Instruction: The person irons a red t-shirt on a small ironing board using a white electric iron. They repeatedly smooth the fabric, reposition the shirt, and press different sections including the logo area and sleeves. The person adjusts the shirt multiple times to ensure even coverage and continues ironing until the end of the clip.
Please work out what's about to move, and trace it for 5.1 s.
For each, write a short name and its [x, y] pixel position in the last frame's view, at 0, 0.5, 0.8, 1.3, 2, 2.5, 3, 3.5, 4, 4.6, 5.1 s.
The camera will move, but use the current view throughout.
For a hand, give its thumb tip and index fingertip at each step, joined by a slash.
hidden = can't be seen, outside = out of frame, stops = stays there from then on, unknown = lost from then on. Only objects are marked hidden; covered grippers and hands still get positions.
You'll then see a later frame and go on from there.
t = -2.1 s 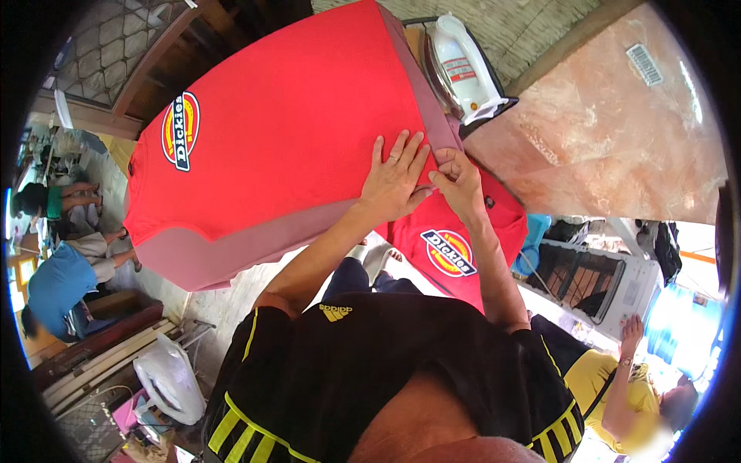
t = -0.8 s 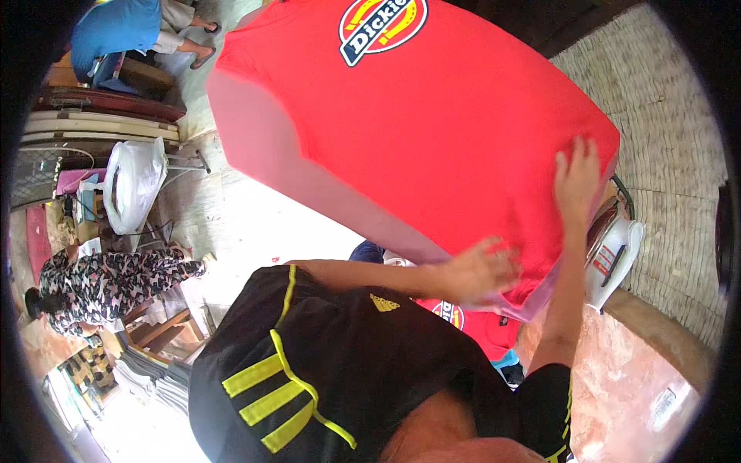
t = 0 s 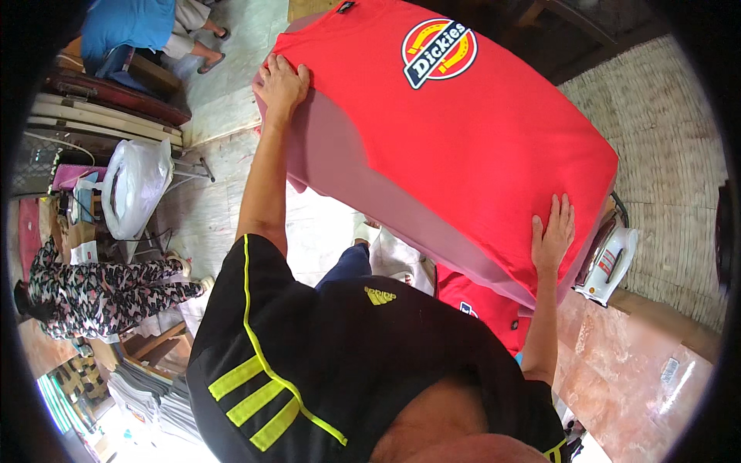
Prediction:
white electric iron: [607, 264] [607, 264] [607, 264] [607, 264] [601, 275] [496, 205] [523, 136] [557, 208] [533, 248] [532, 271] [507, 248]
left hand: [302, 66]/[278, 56] [300, 54]/[288, 41] [418, 142]/[416, 97] unknown
right hand: [537, 215]/[557, 194] [534, 215]/[556, 194] [525, 205]/[553, 192] [547, 253]/[569, 241] [621, 263]/[613, 270] [512, 197]/[521, 200] [534, 108]/[543, 113] [578, 193]/[581, 199] [548, 256]/[555, 246] [551, 291]/[554, 278] [524, 264]/[530, 246]

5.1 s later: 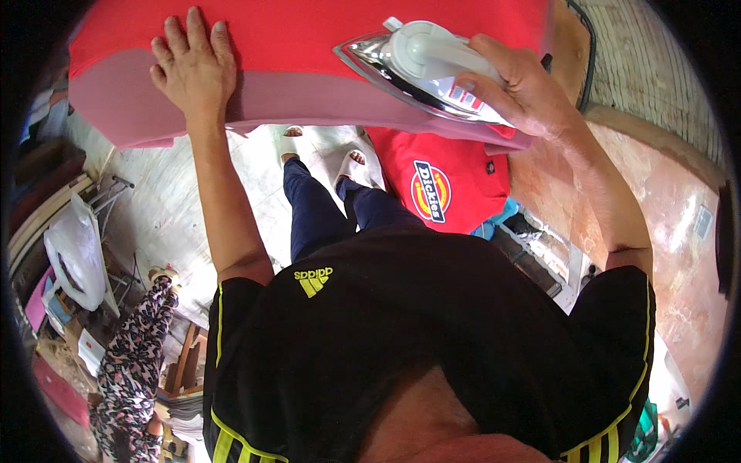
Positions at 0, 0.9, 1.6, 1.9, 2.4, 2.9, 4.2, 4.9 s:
red sleeveless Dickies t-shirt: [295, 32] outside outside outside outside outside stops
white electric iron: [426, 74] [238, 56] [183, 50] [112, 44] [94, 46] [85, 54] hidden [115, 42]
left hand: [226, 25]/[192, 7] [132, 44]/[122, 40] [87, 50]/[89, 60] [89, 49]/[91, 55] [82, 67]/[87, 61] [77, 84]/[94, 62] [94, 58]/[94, 63] [91, 54]/[84, 49]
right hand: [456, 82]/[457, 56] [251, 46]/[277, 25] [187, 25]/[223, 25] [109, 33]/[141, 16] unknown

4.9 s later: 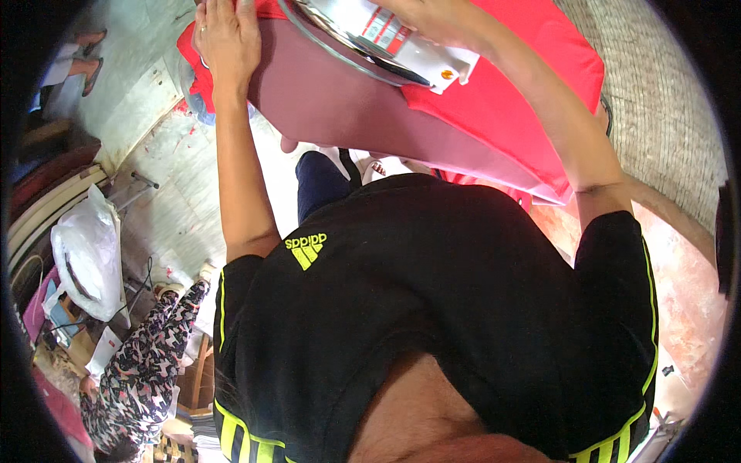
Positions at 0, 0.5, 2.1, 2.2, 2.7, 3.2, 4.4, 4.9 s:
white electric iron: [376, 32] [461, 113] outside outside [513, 111] [541, 124] [553, 157] [574, 175]
left hand: [243, 4]/outside outside outside outside outside [437, 112]/[439, 78] [480, 108]/[466, 64] [472, 106]/[461, 63]
right hand: outside/[379, 1] [470, 94]/[470, 95] outside outside [531, 106]/[526, 103] [559, 118]/[554, 125] [566, 164]/[563, 144] [586, 183]/[581, 170]

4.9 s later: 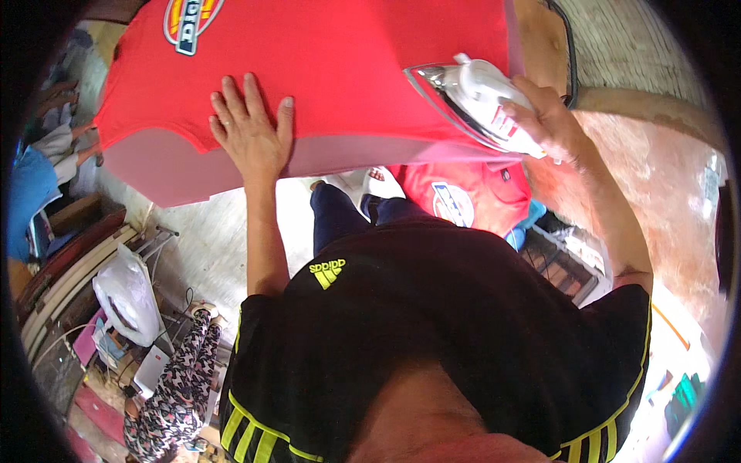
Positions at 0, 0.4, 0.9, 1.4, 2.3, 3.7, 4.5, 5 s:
white electric iron: [480, 104] [285, 50] outside [273, 9] [399, 5] outside outside [356, 23]
left hand: [288, 100]/[246, 75] [282, 98]/[235, 79] [197, 90]/[165, 85] [194, 99]/[167, 89] [189, 98]/[162, 89] [383, 92]/[349, 39] [385, 91]/[350, 38] [305, 75]/[271, 42]
right hand: [501, 107]/[496, 91] [277, 40]/[293, 21] outside outside outside outside outside outside

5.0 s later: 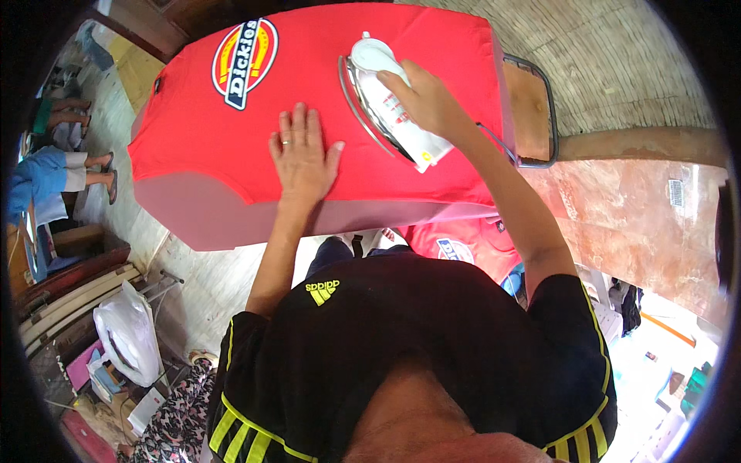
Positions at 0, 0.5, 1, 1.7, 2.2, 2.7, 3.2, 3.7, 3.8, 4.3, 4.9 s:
red sleeveless Dickies t-shirt: [318, 93] [318, 93] [318, 93] [318, 93] [318, 93] [318, 93] [318, 93] [318, 93] [318, 93] [340, 118] [330, 109]
white electric iron: [389, 104] [313, 74] [400, 54] [456, 96] [490, 99] [481, 185] [487, 184] [536, 115] [532, 111] [544, 123] [544, 123]
left hand: [340, 144]/[312, 111] [282, 154]/[251, 127] [282, 154]/[251, 127] [384, 170]/[371, 120] [400, 179]/[393, 128] [383, 150]/[369, 113] [365, 141]/[343, 109] [362, 142]/[341, 112] [363, 142]/[342, 111] [365, 140]/[347, 110] [490, 157]/[498, 151]
right hand: [380, 70]/[397, 78] [301, 29]/[315, 42] [380, 2]/[388, 19] [461, 85]/[475, 71] [486, 19]/[492, 38] [495, 190]/[495, 168] [507, 187]/[506, 169] [552, 87]/[547, 96] [549, 86]/[547, 94] [490, 173]/[500, 164] [499, 169]/[502, 164]

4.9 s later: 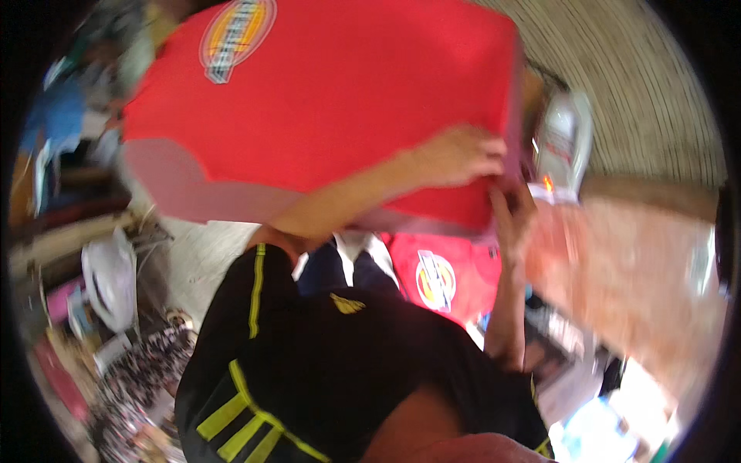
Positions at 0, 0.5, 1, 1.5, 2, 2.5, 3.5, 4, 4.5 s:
red sleeveless Dickies t-shirt: [342, 98] [347, 100] [343, 104] [334, 125] [322, 126] [345, 109] [342, 97] [346, 76] [338, 109]
left hand: [485, 173]/[496, 169] [492, 176]/[494, 170] [486, 171]/[492, 155] [420, 187]/[425, 145] [417, 180]/[426, 147] [420, 181]/[428, 149] [165, 145]/[169, 123] [150, 130]/[153, 117] [119, 191]/[121, 180]
right hand: [494, 189]/[500, 185] [519, 171]/[510, 152] [481, 219]/[472, 196] [482, 217]/[474, 194] [467, 207]/[460, 178] [481, 207]/[472, 192] [473, 233]/[478, 217] [524, 210]/[519, 205] [539, 307]/[534, 299]

